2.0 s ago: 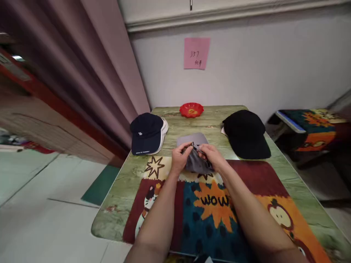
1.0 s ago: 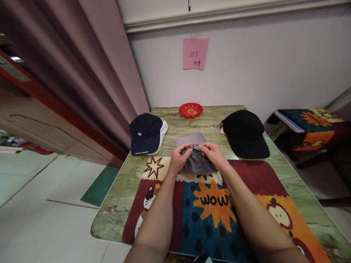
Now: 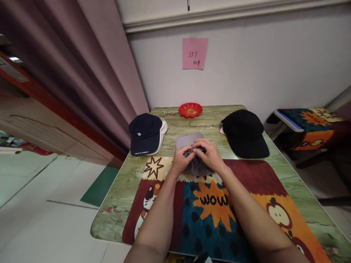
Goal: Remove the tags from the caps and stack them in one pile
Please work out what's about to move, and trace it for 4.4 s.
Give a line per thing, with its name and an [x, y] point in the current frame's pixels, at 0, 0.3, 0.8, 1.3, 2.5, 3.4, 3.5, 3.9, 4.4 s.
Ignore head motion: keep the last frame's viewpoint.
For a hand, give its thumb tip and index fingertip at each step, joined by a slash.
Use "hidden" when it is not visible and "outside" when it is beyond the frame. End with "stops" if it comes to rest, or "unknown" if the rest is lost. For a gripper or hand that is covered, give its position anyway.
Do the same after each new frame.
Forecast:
right hand: [195, 150]/[192, 148] [198, 146]/[197, 147] [203, 141]/[203, 142] [200, 144]/[200, 145] [200, 146]/[198, 148] [199, 149]/[199, 149] [199, 149]/[199, 149] [200, 150]/[199, 152] [195, 152]/[193, 145]

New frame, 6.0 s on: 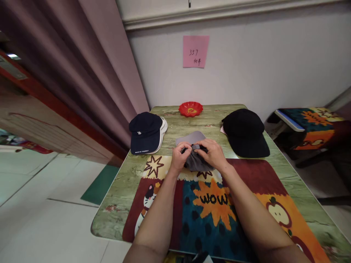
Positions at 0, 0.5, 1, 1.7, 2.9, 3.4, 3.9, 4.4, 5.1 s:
gray Always baseball cap: [195, 153] [195, 153] [194, 153] [194, 153] [193, 155] [196, 155] [196, 144] [197, 143] [231, 108]
left hand: [191, 149]/[191, 151] [192, 149]/[191, 151] [185, 150]/[185, 151] [193, 150]/[191, 150] [171, 149]/[175, 144] [178, 150]/[181, 143] [178, 141]/[182, 143] [182, 144]/[181, 140] [193, 150]/[193, 149]
right hand: [196, 150]/[194, 147] [195, 151]/[193, 147] [197, 149]/[195, 146] [196, 151]/[195, 142] [216, 145]/[207, 136] [213, 144]/[206, 142] [211, 136]/[209, 137] [219, 129]/[211, 133] [243, 125]/[247, 120]

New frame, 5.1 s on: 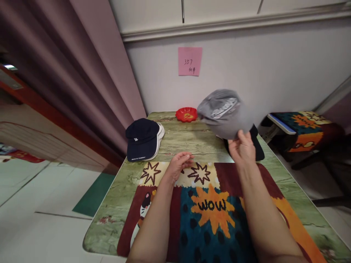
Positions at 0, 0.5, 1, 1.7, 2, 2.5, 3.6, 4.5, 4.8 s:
gray Always baseball cap: [225, 114] [236, 124] [244, 130] [238, 131] [238, 131] [236, 129] stops
left hand: [190, 155]/[191, 155] [189, 155]/[189, 155] [188, 154]/[188, 155] [188, 154]/[188, 155] [187, 154]/[187, 155] [186, 153]/[185, 155] [147, 153]/[128, 159] stops

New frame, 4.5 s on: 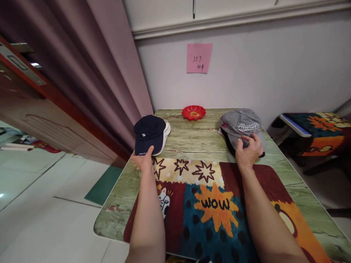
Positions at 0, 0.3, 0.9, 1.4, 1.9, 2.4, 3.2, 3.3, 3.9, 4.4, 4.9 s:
navy baseball cap: [149, 134] [150, 135] [150, 134] [151, 133] [151, 133] [152, 126] [199, 134] [202, 133] [201, 136] [201, 139] [197, 147]
left hand: [153, 147]/[135, 153] [151, 147]/[136, 152] [155, 148]/[136, 151] [156, 147]/[135, 148] [153, 146]/[134, 144] [150, 143]/[147, 139] [183, 150]/[181, 142] [184, 149]/[181, 144] [183, 147]/[182, 150] [186, 149]/[182, 143] [183, 146]/[179, 137]
right hand: [240, 141]/[242, 138] [239, 141]/[241, 138] [239, 141]/[240, 139] [238, 141]/[239, 140] [238, 142]/[238, 140] [236, 141]/[236, 138] [228, 134]/[224, 136] [234, 131]/[221, 131] [222, 140]/[221, 136] [231, 135]/[223, 134] [216, 145]/[215, 146]

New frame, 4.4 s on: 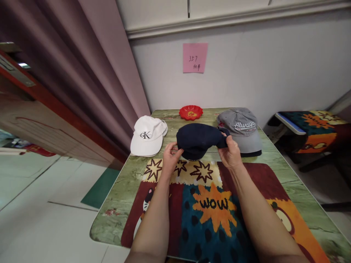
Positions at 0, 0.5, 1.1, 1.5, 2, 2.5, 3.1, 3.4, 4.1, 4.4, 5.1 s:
navy baseball cap: [199, 140] [195, 147] stops
left hand: [183, 150]/[179, 144] [180, 147]/[177, 138] [190, 158]/[193, 150] [194, 160]/[192, 157] [187, 152]/[187, 150] [191, 153]/[190, 150] [191, 151]/[192, 152] [192, 152]/[192, 151] [177, 147]/[176, 148] [177, 146]/[176, 147] [181, 148]/[180, 148]
right hand: [228, 135]/[220, 134] [213, 145]/[212, 147] [206, 151]/[204, 151] [201, 152]/[200, 153] [204, 145]/[202, 147] [191, 153]/[193, 155] [193, 151]/[196, 152] [193, 149]/[196, 152] [214, 137]/[211, 143] [219, 134]/[219, 140] [212, 137]/[210, 133]

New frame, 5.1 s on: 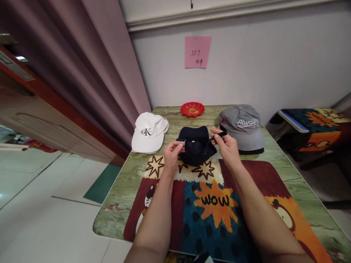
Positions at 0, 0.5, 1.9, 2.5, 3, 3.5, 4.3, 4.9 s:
left hand: [183, 145]/[181, 145] [185, 145]/[185, 146] [190, 147]/[189, 147] [192, 149]/[192, 147] [188, 148]/[188, 147] [191, 149]/[190, 149] [191, 151]/[190, 148] [193, 151]/[195, 146]
right hand: [214, 134]/[212, 130] [200, 145]/[203, 153] [196, 148]/[196, 151] [196, 148]/[197, 151] [198, 149]/[198, 150] [197, 150]/[197, 149] [199, 150]/[199, 151] [200, 148]/[200, 152]

